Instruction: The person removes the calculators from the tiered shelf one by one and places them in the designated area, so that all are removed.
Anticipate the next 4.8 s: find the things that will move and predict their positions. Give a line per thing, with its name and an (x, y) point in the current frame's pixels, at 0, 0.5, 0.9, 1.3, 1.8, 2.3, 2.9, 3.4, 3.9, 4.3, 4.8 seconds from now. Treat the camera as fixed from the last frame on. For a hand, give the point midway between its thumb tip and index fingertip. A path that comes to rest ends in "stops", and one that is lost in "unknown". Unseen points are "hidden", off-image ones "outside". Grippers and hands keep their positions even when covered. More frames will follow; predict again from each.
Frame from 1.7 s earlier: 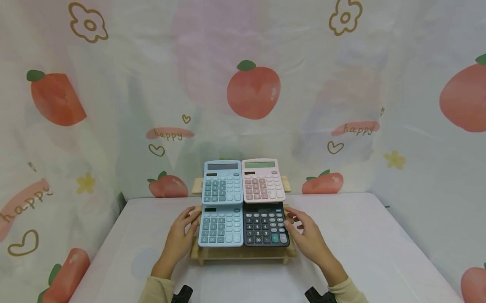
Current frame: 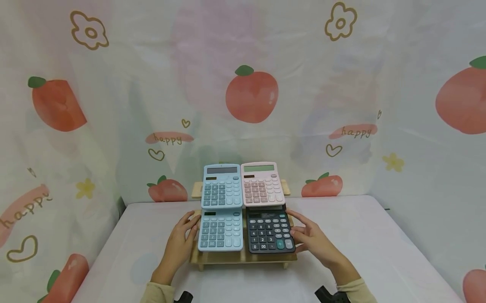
black calculator: (270, 230) (276, 230) (285, 228) (294, 227) (309, 224) (318, 216) (318, 216) (314, 221) (313, 222) stops
right hand: (296, 219) (302, 219) (309, 218) (317, 215) (332, 212) (345, 209) (346, 213) (341, 218) (339, 219) stops

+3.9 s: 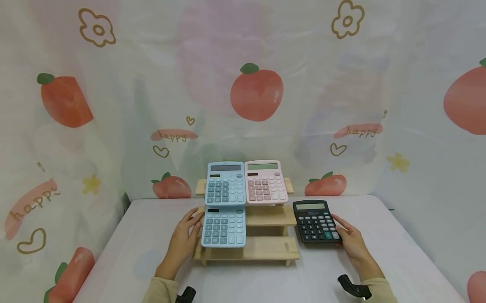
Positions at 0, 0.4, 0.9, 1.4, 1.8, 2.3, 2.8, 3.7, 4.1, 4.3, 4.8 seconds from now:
right hand: (343, 219) (341, 220) (341, 223) (339, 221) (339, 222) (338, 222) (338, 222) (333, 213) (319, 212) (314, 212) (301, 215)

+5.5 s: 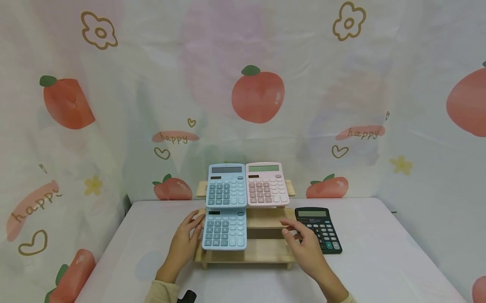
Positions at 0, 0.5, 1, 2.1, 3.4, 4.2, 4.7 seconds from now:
light blue calculator: (225, 228) (225, 228) (225, 228) (225, 228) (227, 230) (239, 234) (245, 237)
right hand: (289, 224) (278, 232) (266, 242) (254, 231) (256, 230) (268, 235) (275, 239)

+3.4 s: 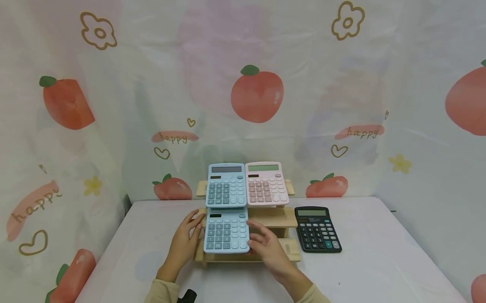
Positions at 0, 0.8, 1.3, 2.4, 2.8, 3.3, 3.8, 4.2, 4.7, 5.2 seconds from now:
light blue calculator: (227, 230) (239, 233) (245, 237) (270, 233) (278, 229) (290, 227) (303, 223) (312, 221) (325, 215) (337, 210)
right hand: (256, 229) (268, 235) (275, 238) (301, 231) (309, 226) (319, 225) (333, 223) (342, 221) (357, 217) (366, 213)

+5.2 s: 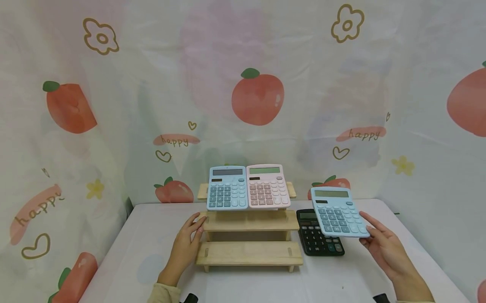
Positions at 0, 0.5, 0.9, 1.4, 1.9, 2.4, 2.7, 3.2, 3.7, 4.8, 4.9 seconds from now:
light blue calculator: (339, 212) (344, 214) (348, 216) (355, 220) (359, 225) (360, 230) stops
right hand: (369, 215) (375, 218) (381, 219) (388, 224) (393, 229) (393, 232) (392, 234) (393, 237) (394, 240) (389, 235) (389, 234)

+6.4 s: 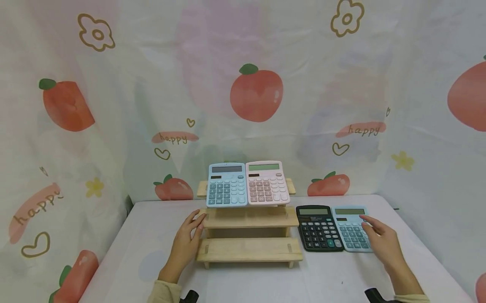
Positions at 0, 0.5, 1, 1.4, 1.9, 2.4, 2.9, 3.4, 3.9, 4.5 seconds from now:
right hand: (371, 216) (359, 215) (355, 213) (342, 209) (327, 203) (312, 199) (301, 194) (298, 191) (295, 189) (294, 192)

